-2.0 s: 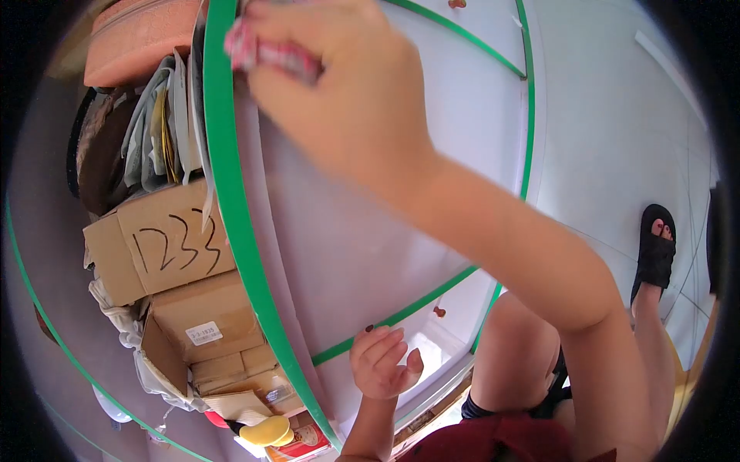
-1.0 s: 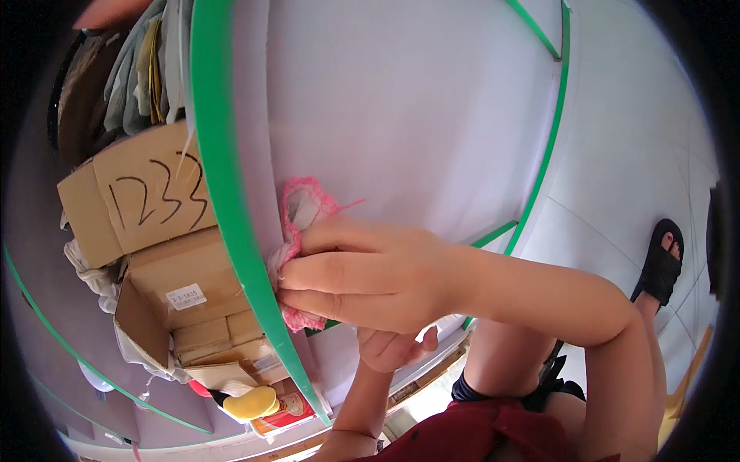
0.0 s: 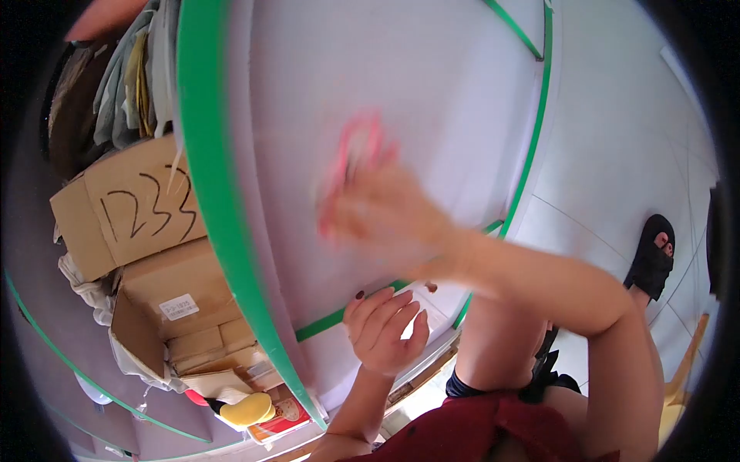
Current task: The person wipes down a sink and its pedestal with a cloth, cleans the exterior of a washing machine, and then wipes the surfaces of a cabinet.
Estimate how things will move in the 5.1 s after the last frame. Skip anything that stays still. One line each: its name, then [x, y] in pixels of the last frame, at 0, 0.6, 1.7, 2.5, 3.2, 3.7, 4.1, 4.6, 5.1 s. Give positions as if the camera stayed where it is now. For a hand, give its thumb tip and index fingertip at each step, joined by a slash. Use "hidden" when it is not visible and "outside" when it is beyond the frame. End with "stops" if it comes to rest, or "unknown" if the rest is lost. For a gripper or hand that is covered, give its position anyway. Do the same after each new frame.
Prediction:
pink and white cloth: [356, 156] [381, 131] [372, 136] [296, 287] [413, 253] [442, 234] [395, 250] [499, 204] [523, 115]
left hand: [418, 308]/[416, 305] [408, 313]/[406, 314] [419, 300]/[415, 302] [403, 334]/[395, 334] [409, 346]/[392, 348] [410, 346]/[394, 343] [394, 321]/[375, 313] [399, 279]/[396, 280] [406, 270]/[400, 269]
right hand: [347, 198]/[336, 181] [360, 198]/[340, 171] [363, 198]/[345, 174] [314, 330]/[294, 333] [429, 279]/[403, 280] [448, 264]/[426, 261] [425, 274]/[402, 275] [496, 227]/[497, 222] [522, 142]/[519, 140]

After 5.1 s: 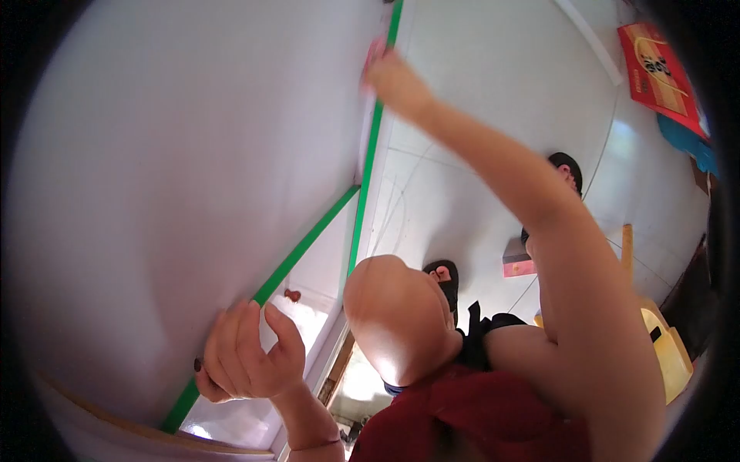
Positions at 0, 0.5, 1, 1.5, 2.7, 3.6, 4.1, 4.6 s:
pink and white cloth: [375, 60] [401, 107] [421, 4] outside [387, 15] outside [385, 11] outside
left hand: [262, 303]/[253, 305] [376, 105]/[366, 88] [400, 84]/[387, 56] [401, 78]/[390, 50] [407, 70]/[401, 53] [406, 65]/[398, 50] [403, 78]/[393, 63] [465, 171]/[454, 151]
right hand: [375, 90]/[371, 89] [404, 115]/[403, 103] [402, 25]/[402, 15] outside [393, 33]/[392, 35] outside [382, 34]/[379, 28] [389, 1]/outside

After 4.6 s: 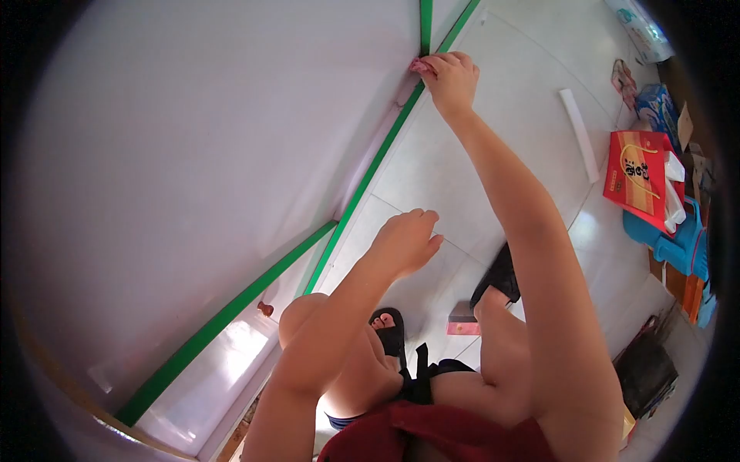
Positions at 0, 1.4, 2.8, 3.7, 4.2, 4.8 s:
pink and white cloth: [421, 67] [434, 215] [483, 188] [464, 26] [454, 29] [534, 69]
left hand: [438, 239]/[433, 220] [410, 295]/[402, 291] [477, 194]/[475, 178] outside outside outside
right hand: [422, 70]/[425, 57] [424, 205]/[418, 207] [501, 198]/[495, 189] [445, 27]/[454, 5] [443, 34]/[452, 14] [545, 70]/[528, 61]

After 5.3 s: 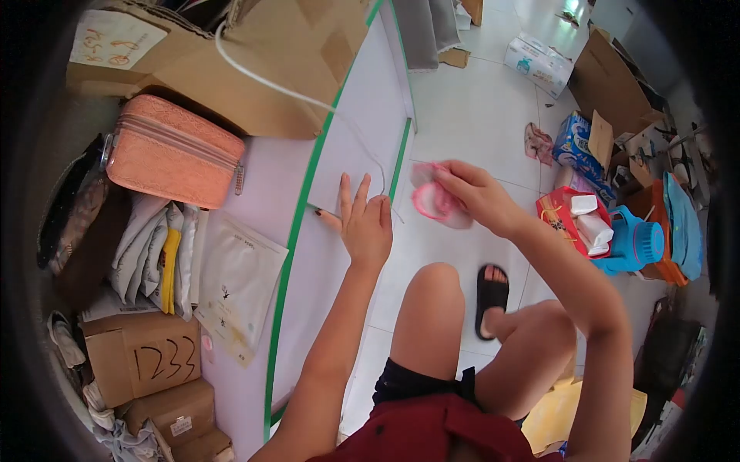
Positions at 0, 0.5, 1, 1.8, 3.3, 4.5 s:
pink and white cloth: [438, 196] [339, 200] [407, 218] [402, 209] outside [453, 187]
white charging cable: [312, 102] [262, 120] [305, 113] [238, 132] [226, 36] hidden
left hand: [388, 204]/[379, 194] [390, 205]/[377, 182] [334, 175]/[358, 145] [247, 155]/[281, 172] [149, 207]/[170, 142] [372, 280]/[376, 267]
right hand: [440, 179]/[429, 183] [341, 199]/[330, 170] [407, 208]/[411, 192] [411, 197]/[403, 182] outside [452, 176]/[444, 167]

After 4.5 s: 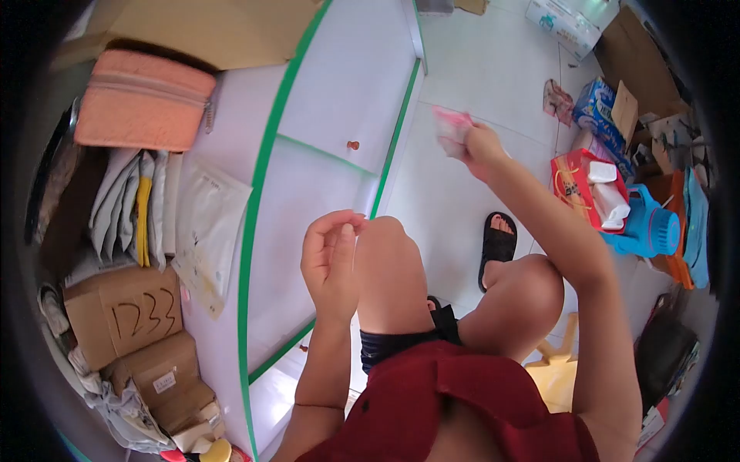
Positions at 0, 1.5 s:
pink and white cloth: [453, 131] [319, 29]
left hand: [345, 229]/[350, 215] [350, 97]/[333, 86]
right hand: [452, 118]/[444, 108] [321, 52]/[317, 27]

